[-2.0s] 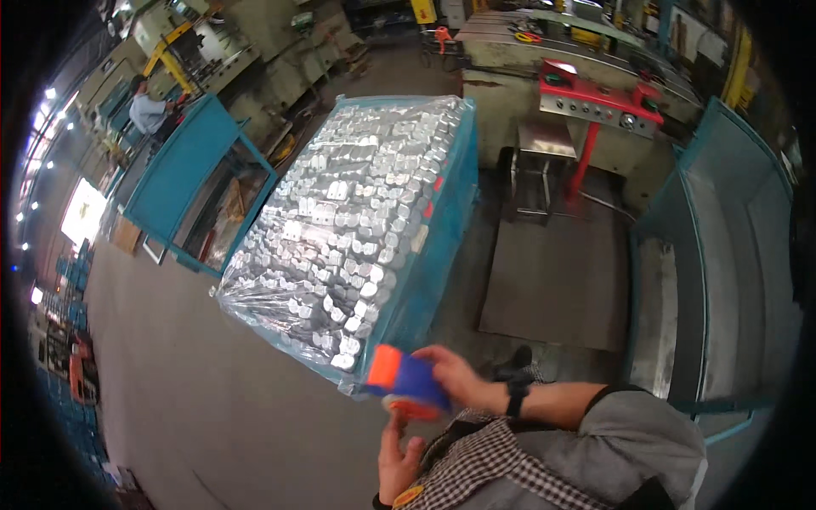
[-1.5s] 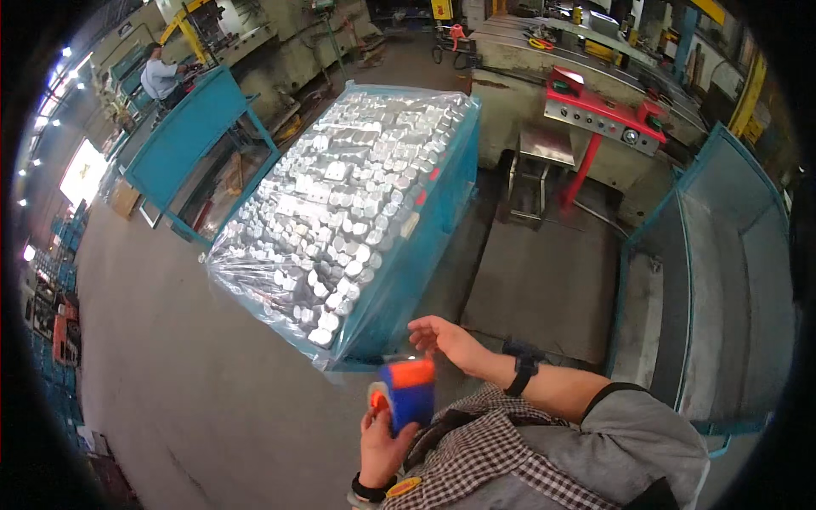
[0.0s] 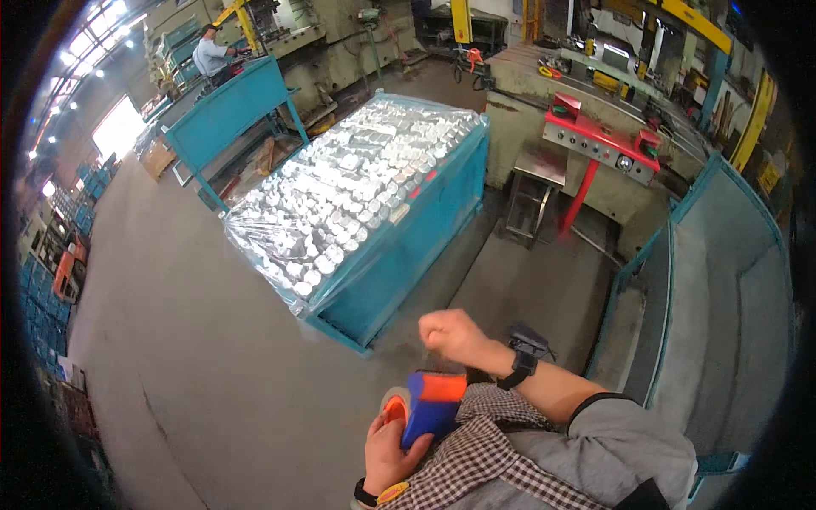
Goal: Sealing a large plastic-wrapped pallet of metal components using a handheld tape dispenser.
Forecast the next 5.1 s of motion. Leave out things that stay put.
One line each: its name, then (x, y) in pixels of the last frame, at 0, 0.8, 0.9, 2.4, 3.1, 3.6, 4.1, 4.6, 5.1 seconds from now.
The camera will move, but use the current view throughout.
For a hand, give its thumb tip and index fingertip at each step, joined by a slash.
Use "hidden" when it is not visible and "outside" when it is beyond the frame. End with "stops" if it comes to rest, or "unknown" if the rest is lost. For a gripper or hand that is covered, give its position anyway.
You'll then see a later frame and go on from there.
blue and orange tape dispenser: (427, 408) (507, 297) (510, 295) (450, 247) (432, 241) (438, 237) (435, 237) (430, 236) (450, 261)
left hand: (430, 435)/(405, 431) (517, 320)/(497, 317) (519, 320)/(500, 312) (461, 253)/(452, 255) (434, 240)/(433, 248) (442, 238)/(443, 245) (436, 236)/(438, 247) (428, 232)/(429, 238) (442, 258)/(447, 261)
right hand: (430, 336)/(435, 335) (502, 188)/(503, 190) (504, 186)/(505, 188) (410, 188)/(401, 186) (428, 197)/(422, 192) (418, 211)/(410, 215) (419, 210)/(413, 215) (417, 209)/(413, 213) (436, 221)/(429, 220)

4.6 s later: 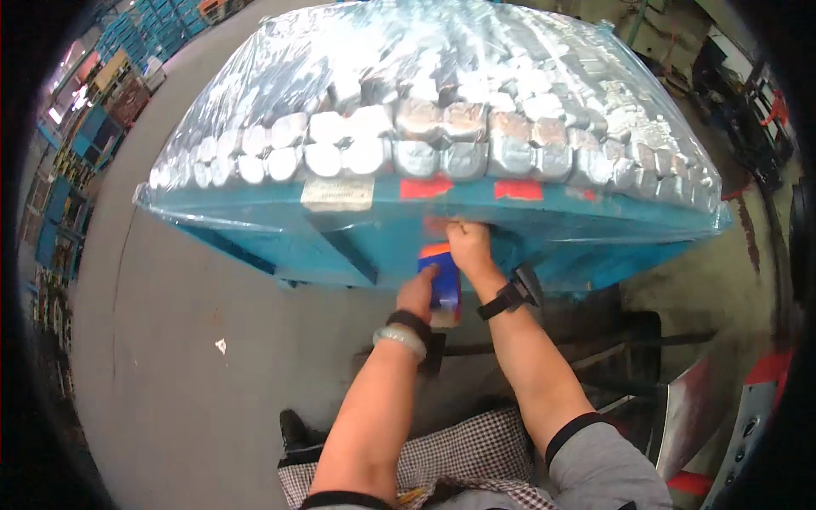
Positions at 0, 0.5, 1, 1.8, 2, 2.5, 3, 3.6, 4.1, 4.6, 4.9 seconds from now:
blue and orange tape dispenser: (440, 277) (416, 339) (240, 370) (137, 415) (119, 409) (107, 401) (112, 413) (167, 369) (223, 295) (230, 274) (241, 266)
left hand: (439, 269)/(437, 276) (407, 327)/(418, 331) (224, 372)/(241, 375) (130, 426)/(134, 407) (115, 418)/(116, 390) (97, 410)/(106, 387) (104, 426)/(107, 411) (159, 396)/(161, 380) (222, 324)/(222, 309) (228, 301)/(229, 288) (240, 288)/(237, 273)
right hand: (449, 222)/(436, 220) (489, 259)/(485, 247) (426, 287)/(423, 281) (143, 383)/(149, 389) (134, 373)/(140, 385) (108, 365)/(111, 376) (118, 376)/(121, 384) (157, 257)/(154, 256) (183, 215)/(176, 218) (175, 196)/(171, 201) (177, 187)/(161, 178)

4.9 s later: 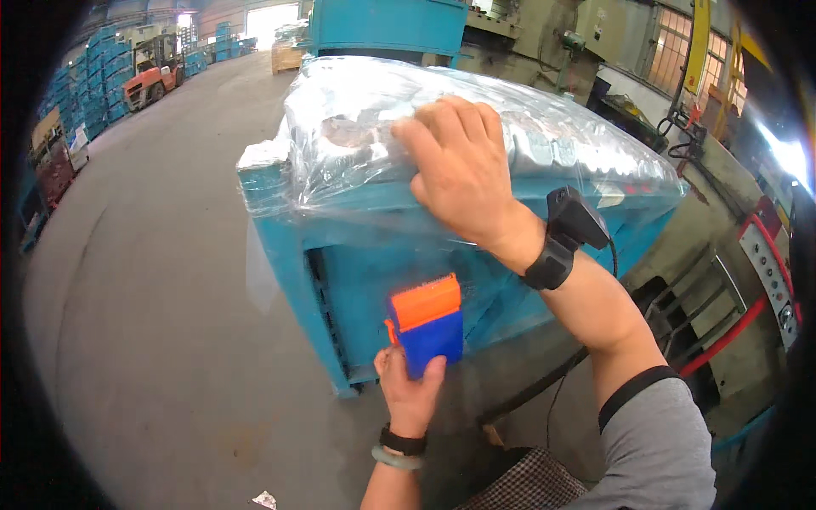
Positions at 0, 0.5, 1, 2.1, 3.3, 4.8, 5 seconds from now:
blue and orange tape dispenser: (427, 325) (419, 370) (409, 364) (406, 350) (386, 349) hidden hidden
left hand: (434, 358)/(410, 342) (427, 400)/(408, 389) (418, 391)/(399, 391) (416, 366)/(404, 368) (376, 322)/(386, 325) unknown
right hand: (424, 160)/(404, 130) (497, 213)/(483, 177) (428, 255)/(415, 251) (426, 251)/(397, 241) (374, 270)/(354, 277) (546, 444)/(541, 443) (467, 443)/(452, 444)

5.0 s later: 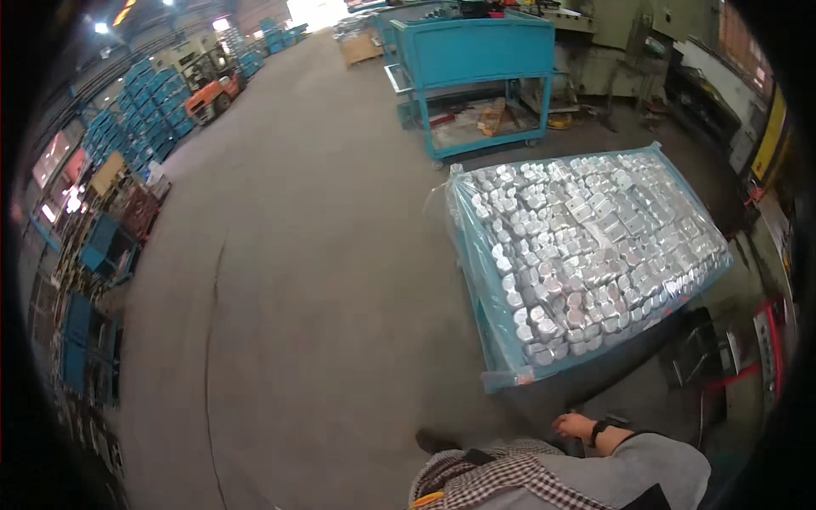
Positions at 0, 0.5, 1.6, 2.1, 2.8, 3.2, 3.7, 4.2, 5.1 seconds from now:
blue and orange tape dispenser: hidden (289, 337) (343, 140) (438, 122) (469, 112) (477, 119) (508, 98) (527, 99) (567, 90)
left hand: outside (283, 332)/(284, 339) (339, 137)/(338, 144) (430, 120)/(434, 120) (461, 104)/(467, 110) (471, 111)/(477, 117) (504, 92)/(509, 100) (523, 92)/(526, 98) (564, 84)/(569, 87)
right hand: (559, 429)/(553, 428) (452, 366)/(448, 363) (455, 194)/(470, 185) (448, 197)/(462, 196) (476, 125)/(476, 125) (486, 134)/(486, 135) (520, 116)/(520, 118) (538, 124)/(537, 126) (571, 116)/(570, 117)

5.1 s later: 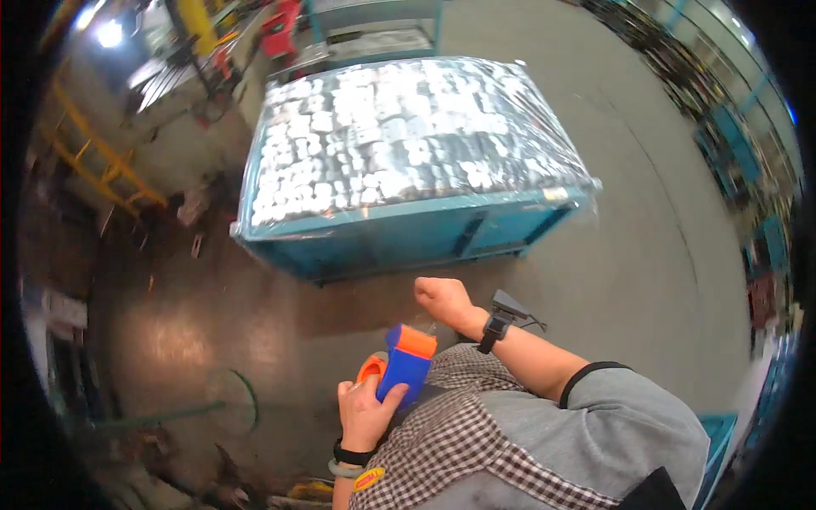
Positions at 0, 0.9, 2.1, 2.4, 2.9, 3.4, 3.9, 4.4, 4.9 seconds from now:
blue and orange tape dispenser: (403, 365) (271, 378) (169, 233) (185, 208) (227, 201) (251, 206) (271, 194) (276, 199) (284, 214)
left hand: (407, 387)/(383, 392) (274, 395)/(264, 400) (159, 240)/(165, 238) (177, 211)/(183, 213) (219, 205)/(230, 200) (244, 209)/(252, 207) (264, 195)/(274, 194) (271, 199)/(277, 203) (277, 216)/(285, 211)
right hand: (420, 293)/(421, 293) (286, 308)/(288, 308) (211, 219)/(212, 221) (225, 194)/(225, 195) (249, 184)/(247, 181) (263, 183)/(260, 182) (282, 172)/(281, 171) stops

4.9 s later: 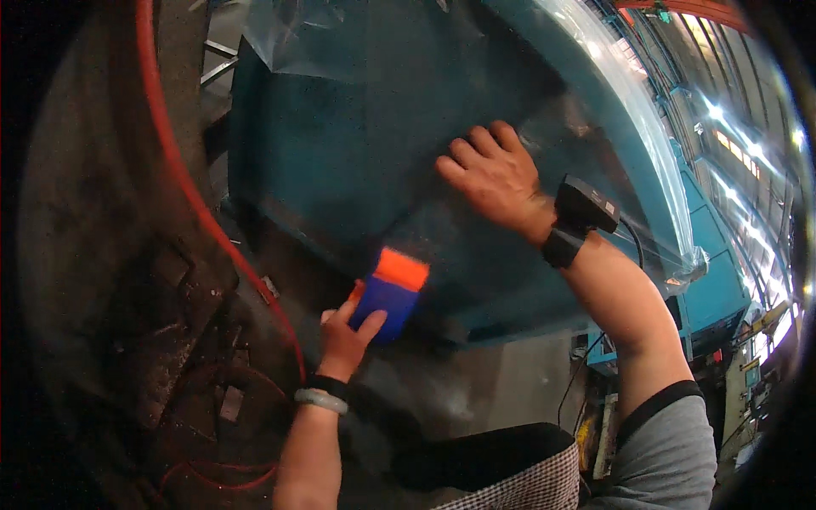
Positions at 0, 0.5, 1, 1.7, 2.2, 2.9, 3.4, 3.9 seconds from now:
blue and orange tape dispenser: (389, 293) (367, 289) (353, 285) (362, 347) (336, 417) outside hidden hidden
left hand: (379, 314)/(361, 290) (367, 293)/(344, 288) (354, 281)/(328, 289) (374, 368)/(348, 353) (324, 434)/(311, 428) outside unknown
right hand: (459, 170)/(453, 165) (449, 185)/(448, 180) (417, 255)/(414, 243) (385, 263)/(372, 256) (353, 280)/(353, 274) (452, 465)/(433, 453) unknown

